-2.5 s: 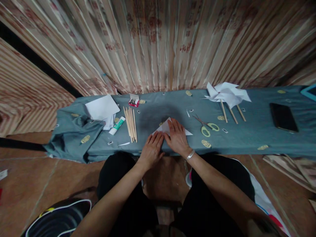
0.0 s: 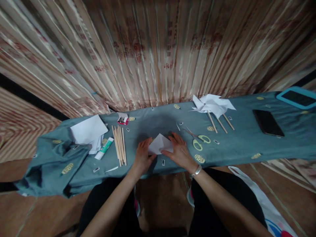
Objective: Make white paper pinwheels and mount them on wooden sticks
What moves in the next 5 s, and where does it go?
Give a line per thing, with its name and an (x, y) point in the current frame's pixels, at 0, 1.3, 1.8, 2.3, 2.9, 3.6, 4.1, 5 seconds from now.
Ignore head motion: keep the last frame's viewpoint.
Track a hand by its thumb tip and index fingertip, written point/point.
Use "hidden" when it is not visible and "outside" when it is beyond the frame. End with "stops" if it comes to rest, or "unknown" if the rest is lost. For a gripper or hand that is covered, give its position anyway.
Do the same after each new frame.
square white paper sheet: (160, 145) (158, 139) (162, 147) (165, 149) (159, 148) (158, 145) stops
left hand: (154, 153)/(153, 138) (149, 140)/(155, 141) (150, 143)/(152, 144) (150, 158)/(157, 154) (151, 159)/(154, 158) (161, 160)/(165, 148) (166, 164)/(164, 148) (167, 165)/(164, 149)
right hand: (163, 150)/(167, 138) (163, 155)/(162, 146) (181, 149)/(169, 142) (178, 152)/(171, 146) (171, 157)/(166, 157) (168, 144)/(167, 141) stops

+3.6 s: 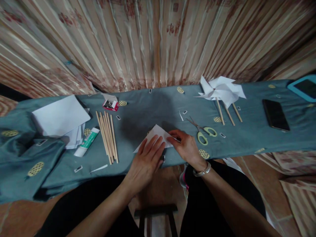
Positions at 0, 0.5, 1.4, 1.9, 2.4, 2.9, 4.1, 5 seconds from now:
left hand: (161, 158)/(166, 144) (165, 161)/(164, 142) (167, 162)/(163, 143) (168, 165)/(163, 144) (169, 166)/(163, 142) (150, 171)/(146, 149) (149, 143)/(148, 129) (156, 138)/(155, 135)
right hand: (169, 137)/(167, 134) (169, 137)/(167, 135) (168, 137)/(168, 132) (165, 144)/(165, 133) (164, 145)/(168, 131) (179, 145)/(179, 131) (169, 143)/(171, 130) (177, 134)/(174, 130)

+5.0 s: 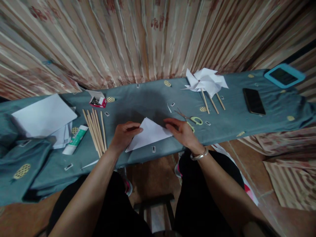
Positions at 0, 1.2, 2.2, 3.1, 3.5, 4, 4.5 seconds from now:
square white paper sheet: (149, 134) (152, 124) (145, 117) (150, 108) (139, 101) (138, 96) (132, 94)
left hand: (144, 130)/(143, 127) (144, 126)/(148, 128) (135, 115)/(138, 121) (138, 114)/(137, 116) (127, 108)/(126, 109) (125, 105)/(125, 105) (120, 104)/(119, 103)
right hand: (164, 125)/(162, 122) (169, 118)/(170, 112) (159, 124)/(158, 118) (164, 119)/(163, 116) (189, 124)/(190, 118) (193, 127)/(194, 122) (191, 126)/(190, 119)

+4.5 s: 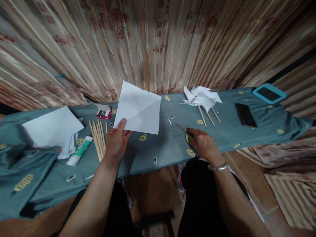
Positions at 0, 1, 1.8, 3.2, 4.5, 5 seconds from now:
square white paper sheet: (139, 109) (126, 104) (134, 108) (136, 109) (135, 109) (141, 113)
green-handled scissors: (187, 132) (156, 144) (155, 142) (155, 142) (156, 143) (157, 140)
left hand: (128, 118)/(127, 117) (114, 114)/(114, 115) (122, 118)/(123, 117) (122, 119)/(124, 118) (122, 117)/(123, 118) (129, 119)/(129, 121)
right hand: (191, 138)/(189, 130) (161, 152)/(151, 147) (158, 150)/(150, 143) (156, 153)/(151, 146) (154, 153)/(151, 146) (155, 151)/(152, 144)

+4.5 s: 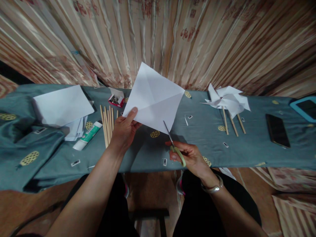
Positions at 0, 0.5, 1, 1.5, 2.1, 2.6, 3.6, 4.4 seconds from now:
square white paper sheet: (154, 99) (160, 105) (159, 105) (162, 107) (163, 109) (164, 110) stops
left hand: (138, 107)/(138, 108) (145, 110)/(145, 112) (145, 110)/(144, 111) (147, 112)/(147, 115) (149, 113)/(148, 116) (149, 115)/(148, 118) (151, 114)/(148, 119) (153, 117)/(149, 120)
right hand: (169, 156)/(164, 146) (171, 153)/(165, 143) (171, 154)/(165, 144) (172, 152)/(167, 144) (170, 154)/(169, 142) stops

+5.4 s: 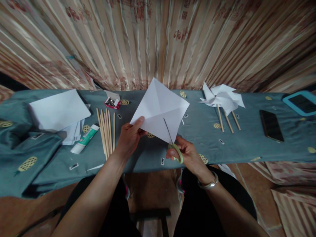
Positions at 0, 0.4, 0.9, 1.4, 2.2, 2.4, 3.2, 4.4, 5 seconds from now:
square white paper sheet: (160, 111) (144, 104) (168, 140) (179, 115) (140, 106) (139, 104) (145, 107) stops
green-handled scissors: (173, 142) (179, 149) (198, 131) (200, 122) (165, 146) (160, 152) (159, 149) stops
left hand: (147, 117)/(145, 121) (130, 109)/(127, 112) (155, 130)/(153, 131) (161, 126)/(168, 124) (146, 117)/(139, 110) (146, 117)/(139, 109) (151, 120)/(147, 117) stops
right hand: (167, 150)/(163, 139) (180, 160)/(171, 154) (187, 140)/(186, 131) (185, 127)/(189, 123) (160, 155)/(156, 148) (155, 163)/(151, 155) (154, 159)/(150, 155) (154, 157)/(151, 152) (151, 159)/(151, 154)

